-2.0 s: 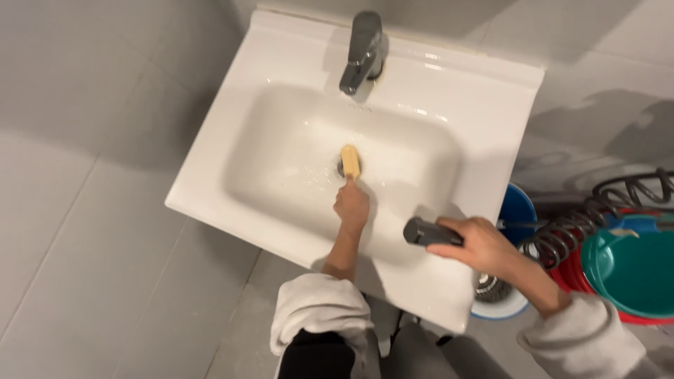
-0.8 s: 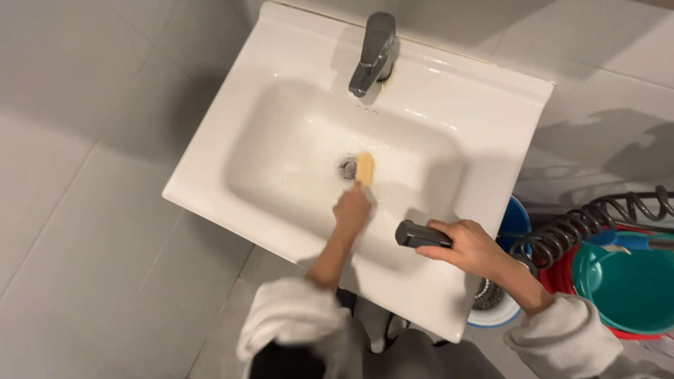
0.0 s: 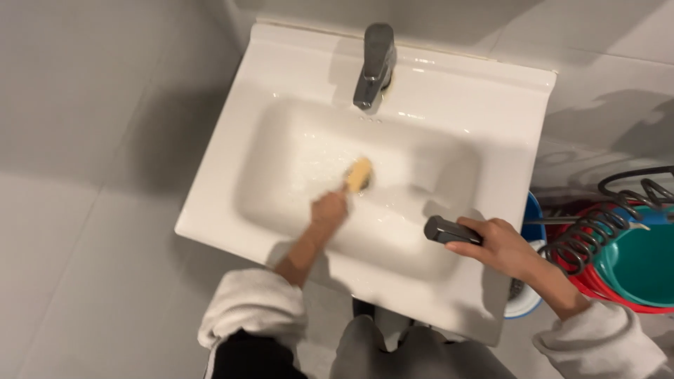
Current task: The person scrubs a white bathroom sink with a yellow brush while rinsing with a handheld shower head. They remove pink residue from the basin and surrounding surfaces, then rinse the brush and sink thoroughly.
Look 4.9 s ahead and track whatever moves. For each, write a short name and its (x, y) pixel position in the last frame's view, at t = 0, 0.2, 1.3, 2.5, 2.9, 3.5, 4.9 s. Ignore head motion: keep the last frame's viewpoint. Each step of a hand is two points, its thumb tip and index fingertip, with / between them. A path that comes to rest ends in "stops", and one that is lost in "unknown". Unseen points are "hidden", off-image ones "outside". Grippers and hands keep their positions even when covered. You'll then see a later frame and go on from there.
yellow scrub brush: (354, 181) (325, 186) (384, 184) (392, 166) (424, 144) (357, 134) (346, 88)
black handheld sprayer with coiled hose: (456, 232) (459, 231) (447, 242) (454, 246) (461, 238) (492, 232) (454, 211)
left hand: (334, 197)/(337, 187) (313, 200)/(321, 186) (350, 190)/(367, 180) (382, 164)/(371, 168) (267, 221)/(250, 235) (353, 137)/(338, 140) (344, 91)/(325, 100)
right hand: (447, 244)/(456, 235) (449, 245)/(462, 234) (436, 255)/(452, 257) (443, 256)/(462, 245) (453, 249)/(466, 244) (477, 242)/(489, 233) (441, 221)/(460, 219)

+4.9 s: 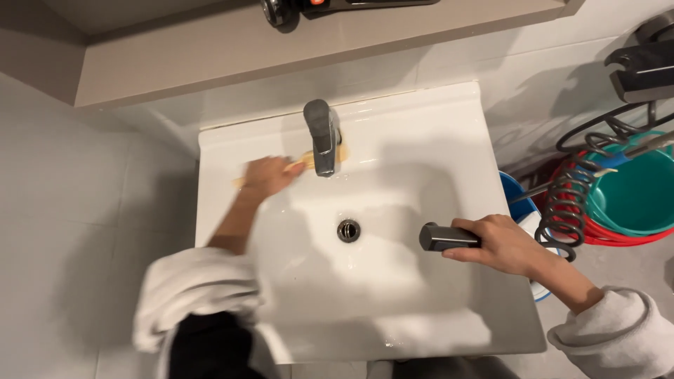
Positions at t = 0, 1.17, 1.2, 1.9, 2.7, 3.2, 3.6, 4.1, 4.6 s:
yellow scrub brush: (306, 161) (331, 178) (313, 180) (414, 185) (431, 206) (428, 181) (444, 284) (451, 248) (439, 282)
black handheld sprayer with coiled hose: (452, 238) (429, 238) (438, 240) (498, 235) (512, 229) (506, 212) (491, 246) (503, 284) (556, 360)
left hand: (306, 165)/(292, 178) (323, 179)/(306, 192) (312, 182)/(294, 196) (410, 205)/(407, 201) (425, 220)/(434, 224) (424, 198)/(428, 202) (443, 295)/(432, 296) (460, 282)/(445, 273) (445, 301)/(436, 295)
right hand: (445, 253)/(460, 242) (422, 255)/(439, 244) (429, 255)/(445, 243) (488, 252)/(498, 234) (515, 246)/(507, 222) (504, 224)/(511, 223) (493, 261)/(502, 253) (507, 306)/(520, 291) outside/(555, 356)

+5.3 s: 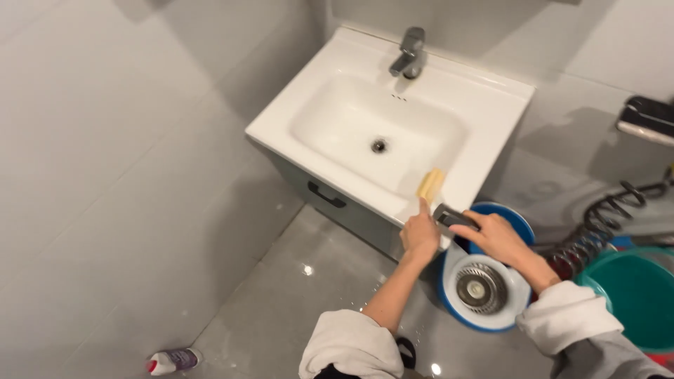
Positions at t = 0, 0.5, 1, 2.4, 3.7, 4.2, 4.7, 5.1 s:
yellow scrub brush: (428, 194) (372, 175) (285, 124) (312, 75) (387, 83) (426, 93) (439, 101) (420, 104)
black handheld sprayer with coiled hose: (458, 219) (386, 207) (340, 157) (358, 96) (439, 115) (441, 117) (423, 78) (423, 89)
left hand: (430, 218)/(424, 205) (363, 192)/(363, 190) (278, 140)/(279, 135) (305, 91)/(307, 92) (373, 98)/(375, 94) (411, 107)/(414, 105) (420, 113)/(414, 119) (391, 118)/(391, 121)
right hand: (451, 230)/(460, 228) (380, 217)/(400, 217) (336, 169)/(344, 164) (352, 106)/(364, 107) (428, 118)/(443, 126) (429, 120)/(441, 127) (414, 84)/(428, 90) (418, 85)/(429, 93)

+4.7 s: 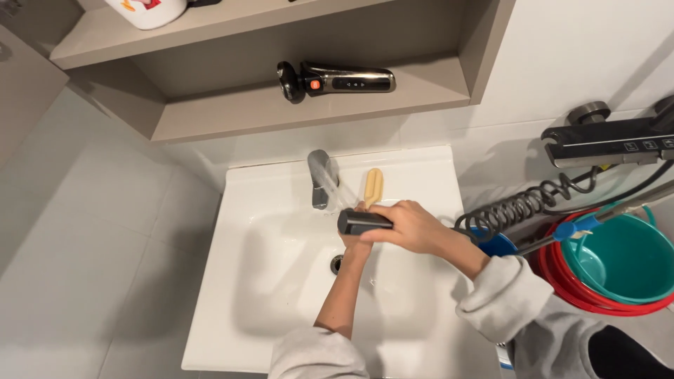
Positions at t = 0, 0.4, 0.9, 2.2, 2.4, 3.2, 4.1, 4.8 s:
yellow scrub brush: (371, 195) (357, 210) (353, 225) (437, 212) (421, 178) (434, 220) (452, 324) (450, 285)
black handheld sprayer with coiled hose: (366, 221) (369, 224) (388, 219) (509, 233) (495, 232) (508, 248) (512, 312) (517, 296)
left hand: (361, 216)/(359, 223) (339, 242)/(339, 240) (344, 244)/(343, 236) (420, 231)/(423, 214) (413, 205)/(413, 192) (423, 234)/(422, 220) (430, 335)/(434, 315) (429, 302)/(435, 286)
right hand: (363, 235)/(378, 227) (364, 227)/(375, 220) (384, 228)/(397, 228) (500, 241)/(506, 245) (492, 238)/(499, 249) (500, 254)/(506, 257) (500, 321)/(509, 319) (509, 312)/(514, 295)

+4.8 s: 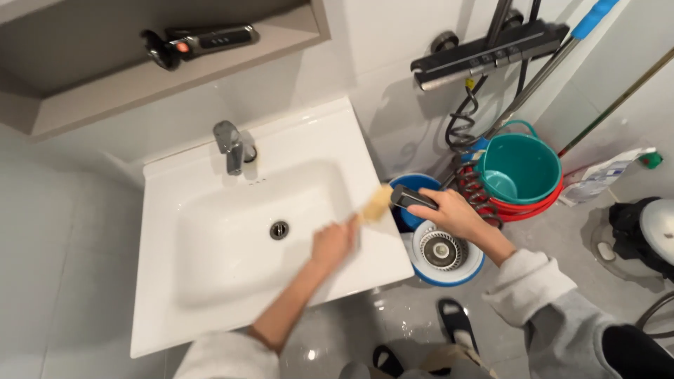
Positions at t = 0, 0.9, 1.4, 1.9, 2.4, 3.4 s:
yellow scrub brush: (369, 211) hidden hidden (388, 247) (370, 278) (329, 246)
black handheld sprayer with coiled hose: (415, 199) (439, 163) (442, 155) (411, 163) (382, 217) (369, 242)
left hand: (353, 229)/(358, 216) (357, 135)/(355, 139) (370, 189)/(370, 194) (385, 272)/(379, 260) (377, 322)/(369, 310) (333, 256)/(339, 252)
right hand: (409, 211)/(416, 201) (436, 166)/(436, 167) (443, 164)/(450, 167) (412, 172)/(424, 176) (390, 232)/(393, 223) (376, 258)/(384, 246)

